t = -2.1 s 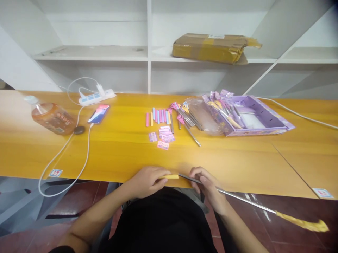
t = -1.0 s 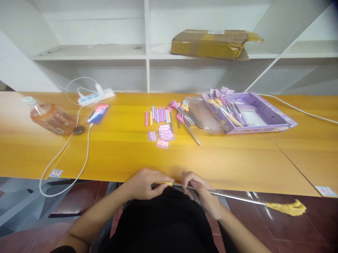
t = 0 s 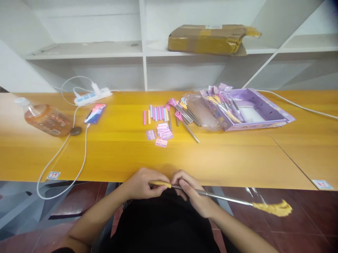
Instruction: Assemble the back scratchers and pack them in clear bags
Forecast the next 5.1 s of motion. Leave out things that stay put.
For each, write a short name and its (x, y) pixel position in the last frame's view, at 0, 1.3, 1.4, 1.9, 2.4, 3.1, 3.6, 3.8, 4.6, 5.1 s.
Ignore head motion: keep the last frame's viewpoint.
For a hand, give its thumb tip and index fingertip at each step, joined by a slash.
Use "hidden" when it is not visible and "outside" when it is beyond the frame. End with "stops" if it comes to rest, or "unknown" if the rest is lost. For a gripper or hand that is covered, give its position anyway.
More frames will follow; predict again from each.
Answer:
telescopic back scratcher with yellow claw: (224, 198) (188, 184) (188, 184) (186, 185) (185, 184) (185, 182) (181, 181) (175, 181) (180, 174) (195, 179)
yellow handle sleeve: (161, 183) (157, 178) (157, 178) (158, 178) (157, 178) (160, 179) (159, 179) (150, 178) (80, 175) (95, 171)
left hand: (165, 187)/(172, 186) (164, 180)/(164, 181) (164, 180)/(163, 181) (164, 181)/(163, 183) (164, 180)/(162, 182) (166, 181)/(161, 183) (160, 185)/(162, 174) (159, 186)/(161, 177) (92, 164)/(87, 180) (92, 159)/(91, 175)
right hand: (182, 179)/(177, 185) (190, 177)/(195, 183) (189, 177)/(194, 184) (185, 178)/(191, 186) (184, 178)/(189, 185) (196, 174)/(188, 182) (212, 169)/(198, 182) (205, 171)/(190, 182) (294, 163)/(285, 176) (308, 175)/(293, 186)

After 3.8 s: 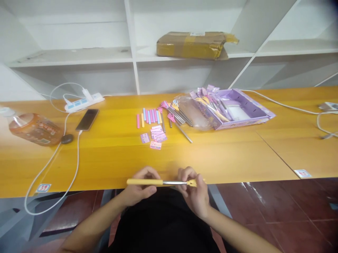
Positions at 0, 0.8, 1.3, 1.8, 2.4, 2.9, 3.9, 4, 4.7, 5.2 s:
telescopic back scratcher with yellow claw: (170, 183) (174, 176) (189, 179) (194, 177) (167, 176) (168, 174) (189, 169) (199, 172) (208, 176) (205, 178)
yellow handle sleeve: (145, 182) (71, 185) (88, 180) (98, 176) (144, 179) (149, 176) (107, 175) (106, 177) (102, 178) (118, 180)
left hand: (154, 189)/(156, 181) (84, 172)/(79, 190) (84, 167)/(84, 185) (93, 162)/(93, 176) (137, 171)/(134, 186) (150, 174)/(148, 178) (106, 174)/(102, 182) (104, 176)/(101, 184) (101, 175)/(99, 183) (120, 174)/(118, 183)
right hand: (197, 171)/(184, 183) (276, 156)/(270, 170) (288, 167)/(277, 178) (289, 170)/(283, 179) (201, 158)/(181, 162) (198, 159)/(179, 170) (270, 151)/(269, 160) (289, 156)/(291, 165) (307, 161)/(309, 172) (295, 164)/(286, 176)

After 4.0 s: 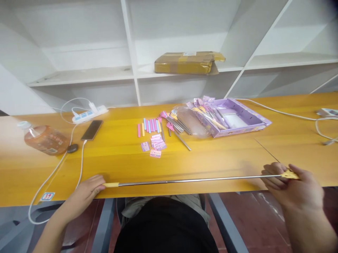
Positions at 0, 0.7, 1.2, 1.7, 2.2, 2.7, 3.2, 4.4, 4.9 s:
telescopic back scratcher with yellow claw: (198, 180) (205, 184) (202, 186) (184, 188) (176, 199) (174, 195) (175, 195) (219, 193) (215, 188)
yellow handle sleeve: (108, 185) (104, 186) (120, 188) (145, 193) (155, 203) (156, 199) (156, 198) (110, 192) (110, 182)
left hand: (107, 184)/(103, 193) (103, 183)/(101, 191) (121, 181)/(119, 191) (149, 190)/(142, 199) (160, 205)/(157, 205) (161, 202)/(157, 200) (159, 199)/(150, 208) (109, 192)/(106, 198) (113, 179)/(108, 189)
right hand: (288, 164)/(291, 173) (305, 169)/(307, 180) (288, 171)/(283, 184) (233, 168)/(223, 184) (205, 182)/(188, 198) (199, 177)/(186, 193) (202, 181)/(187, 195) (326, 197)/(337, 209) (328, 188)/(323, 206)

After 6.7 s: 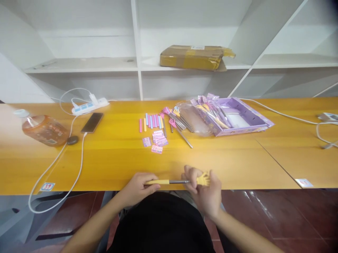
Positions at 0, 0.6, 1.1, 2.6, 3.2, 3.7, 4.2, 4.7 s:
telescopic back scratcher with yellow claw: (178, 181) (157, 152) (158, 154) (204, 149) (174, 175) (176, 173) (172, 176) (162, 169)
yellow handle sleeve: (157, 182) (152, 166) (150, 169) (203, 164) hidden hidden hidden (179, 172)
left hand: (160, 185)/(156, 190) (152, 170)/(153, 166) (152, 171)/(152, 169) (150, 167)/(155, 174) (150, 165)/(149, 170) (151, 168)/(149, 172) (154, 173)/(153, 173) (148, 165)/(148, 166)
right hand: (212, 169)/(196, 191) (196, 126)/(202, 118) (204, 125)/(202, 122) (198, 158)/(191, 164) (180, 178)/(177, 176) (183, 175)/(180, 174) (178, 178)/(175, 176) (178, 173)/(179, 177)

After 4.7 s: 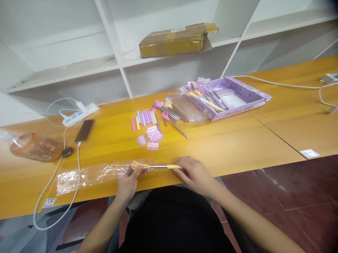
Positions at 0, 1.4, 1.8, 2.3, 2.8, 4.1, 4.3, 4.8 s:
telescopic back scratcher with yellow claw: (158, 167) (149, 165) (145, 172) (140, 169) (136, 164) stops
yellow handle sleeve: (176, 167) (169, 168) (165, 177) (158, 180) (155, 177) stops
clear plastic bag: (106, 175) (116, 159) (119, 162) (129, 161) (131, 160) (128, 159) (130, 158) (132, 157)
left hand: (142, 166)/(144, 167) (132, 161)/(134, 165) (142, 167)/(144, 169) (156, 174)/(156, 180) (162, 179)/(163, 181) (162, 177)/(162, 177) (164, 180)/(163, 181) (165, 186)/(161, 184)
right hand: (174, 168)/(177, 172) (182, 174)/(177, 170) (180, 183)/(175, 181) (170, 190)/(171, 187) (166, 187)/(162, 175) (170, 177)/(168, 180) (168, 179)/(167, 181) (167, 180)/(164, 173)

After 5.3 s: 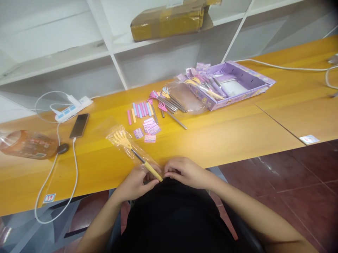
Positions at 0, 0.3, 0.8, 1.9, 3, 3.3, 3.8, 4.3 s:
telescopic back scratcher with yellow claw: (138, 156) (142, 153) (169, 184) (160, 198) (160, 197) (163, 195) (165, 189) (164, 190)
yellow handle sleeve: (153, 171) (153, 171) (169, 212) (164, 222) (168, 219) (172, 215) (177, 207) (176, 206)
clear plastic bag: (135, 151) (139, 146) (169, 184) (160, 198) (160, 196) (163, 193) (165, 188) (164, 189)
pink label card: (150, 138) (150, 138) (150, 138) (150, 138) (164, 149) (163, 152) (143, 149) (140, 148)
left hand: (159, 180)/(162, 177) (156, 181)/(162, 178) (165, 221)/(162, 216) (147, 158)/(144, 158) (141, 155)/(139, 155) (141, 154)/(141, 155) (137, 152)/(136, 155) (136, 151)/(134, 154)
right hand: (165, 176)/(165, 176) (165, 178)/(168, 178) (166, 194)/(167, 196) (158, 204)/(165, 203) (164, 154)/(163, 145) (163, 153)/(170, 154) (150, 147)/(149, 149) (146, 144)/(145, 146)

